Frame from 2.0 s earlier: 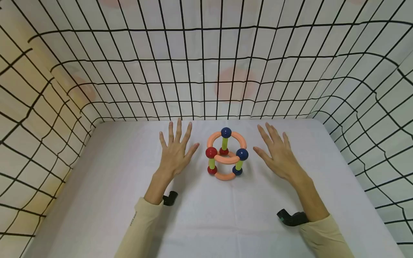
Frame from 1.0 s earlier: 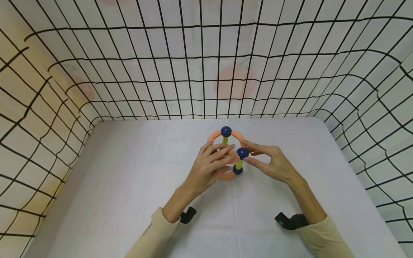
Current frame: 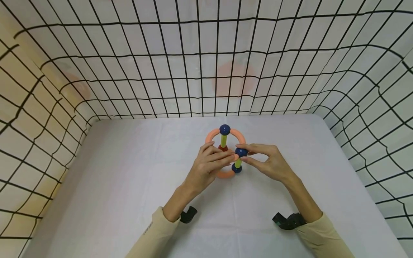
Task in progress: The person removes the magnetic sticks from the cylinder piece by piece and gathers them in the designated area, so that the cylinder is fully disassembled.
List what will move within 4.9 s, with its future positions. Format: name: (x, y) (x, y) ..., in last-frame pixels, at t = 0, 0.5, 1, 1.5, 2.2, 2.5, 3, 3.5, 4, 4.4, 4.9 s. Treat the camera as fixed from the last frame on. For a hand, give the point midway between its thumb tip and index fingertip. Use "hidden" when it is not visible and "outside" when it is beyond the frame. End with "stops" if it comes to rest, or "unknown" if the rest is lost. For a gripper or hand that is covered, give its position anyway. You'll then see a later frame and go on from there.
curved orange magnetic stick: (232, 158) (232, 159) hidden hidden (222, 160) stops
left hand: (234, 159) (233, 160) (233, 162) (231, 162) (224, 158) (216, 152) (216, 152) (215, 152) (213, 153) (199, 143) (215, 153)
right hand: (243, 155) (243, 154) (246, 153) (244, 153) (245, 153) (245, 154) (245, 152) (247, 152) (250, 149) (255, 141) (243, 156)

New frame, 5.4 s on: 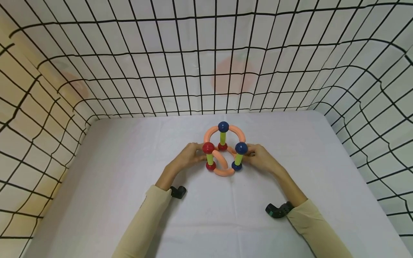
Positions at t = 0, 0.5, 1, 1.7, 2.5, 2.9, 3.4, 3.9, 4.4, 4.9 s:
curved orange magnetic stick: (221, 158) (221, 158) (225, 158) (229, 159) (230, 160) (230, 160) (230, 160) (229, 159) (229, 160) (232, 161)
curved orange magnetic stick: (210, 132) (209, 132) (206, 136) (204, 140) stops
red magnetic ball: (208, 148) (208, 148) (211, 151) (214, 155) (215, 156) stops
left hand: (214, 155) (213, 155) (213, 159) (213, 162) (196, 145) (215, 149) (222, 160) stops
right hand: (241, 157) (241, 157) (239, 150) (237, 150) (257, 128) (266, 130) (236, 154) (231, 161) (233, 162) (237, 163)

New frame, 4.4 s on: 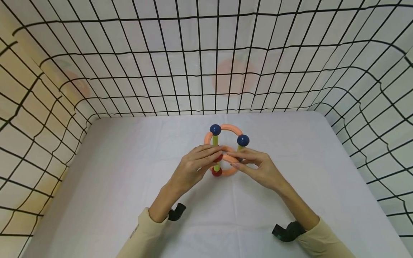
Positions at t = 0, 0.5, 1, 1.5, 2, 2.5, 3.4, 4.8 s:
curved orange magnetic stick: (230, 159) (233, 160) (248, 149) (263, 132) (273, 136) (272, 142) stops
left hand: (222, 159) (222, 159) (222, 158) (222, 159) (222, 159) (222, 159) (221, 159) (190, 148)
right hand: (234, 161) (238, 163) (251, 152) (268, 133) (275, 134) (273, 139) (274, 143) (281, 131)

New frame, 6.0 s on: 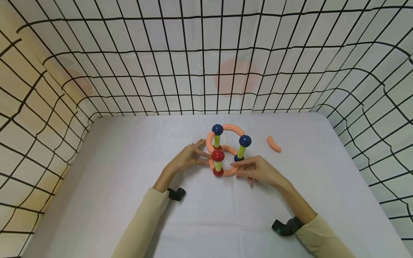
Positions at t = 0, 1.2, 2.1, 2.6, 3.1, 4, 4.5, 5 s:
curved orange magnetic stick: (209, 140) (211, 144) (212, 150) (212, 151) (213, 152) (206, 145) stops
red magnetic ball: (217, 156) (223, 156) (228, 156) stops
left hand: (213, 161) (215, 165) (216, 173) (218, 176) (216, 175) (226, 155) stops
right hand: (237, 170) (237, 169) (237, 161) (236, 160) (237, 155) (229, 156) stops

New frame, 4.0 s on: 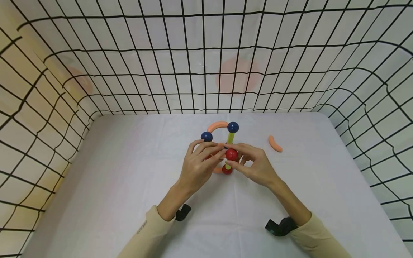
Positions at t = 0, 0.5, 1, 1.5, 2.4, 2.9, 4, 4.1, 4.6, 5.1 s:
left hand: (227, 155) (227, 153) (226, 153) (226, 155) (224, 152) (212, 138) stops

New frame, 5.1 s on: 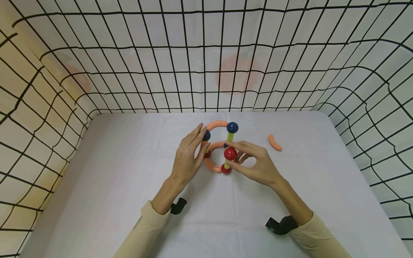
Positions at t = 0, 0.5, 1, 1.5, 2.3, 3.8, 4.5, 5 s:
red magnetic ball: (230, 153) (230, 153) (231, 153) (232, 152) (235, 148) (243, 114) stops
left hand: (211, 136) (221, 145) (228, 155) (232, 157) stops
right hand: (230, 154) (232, 154) (233, 156) (235, 155) (239, 150) (246, 114) (247, 113) (250, 121)

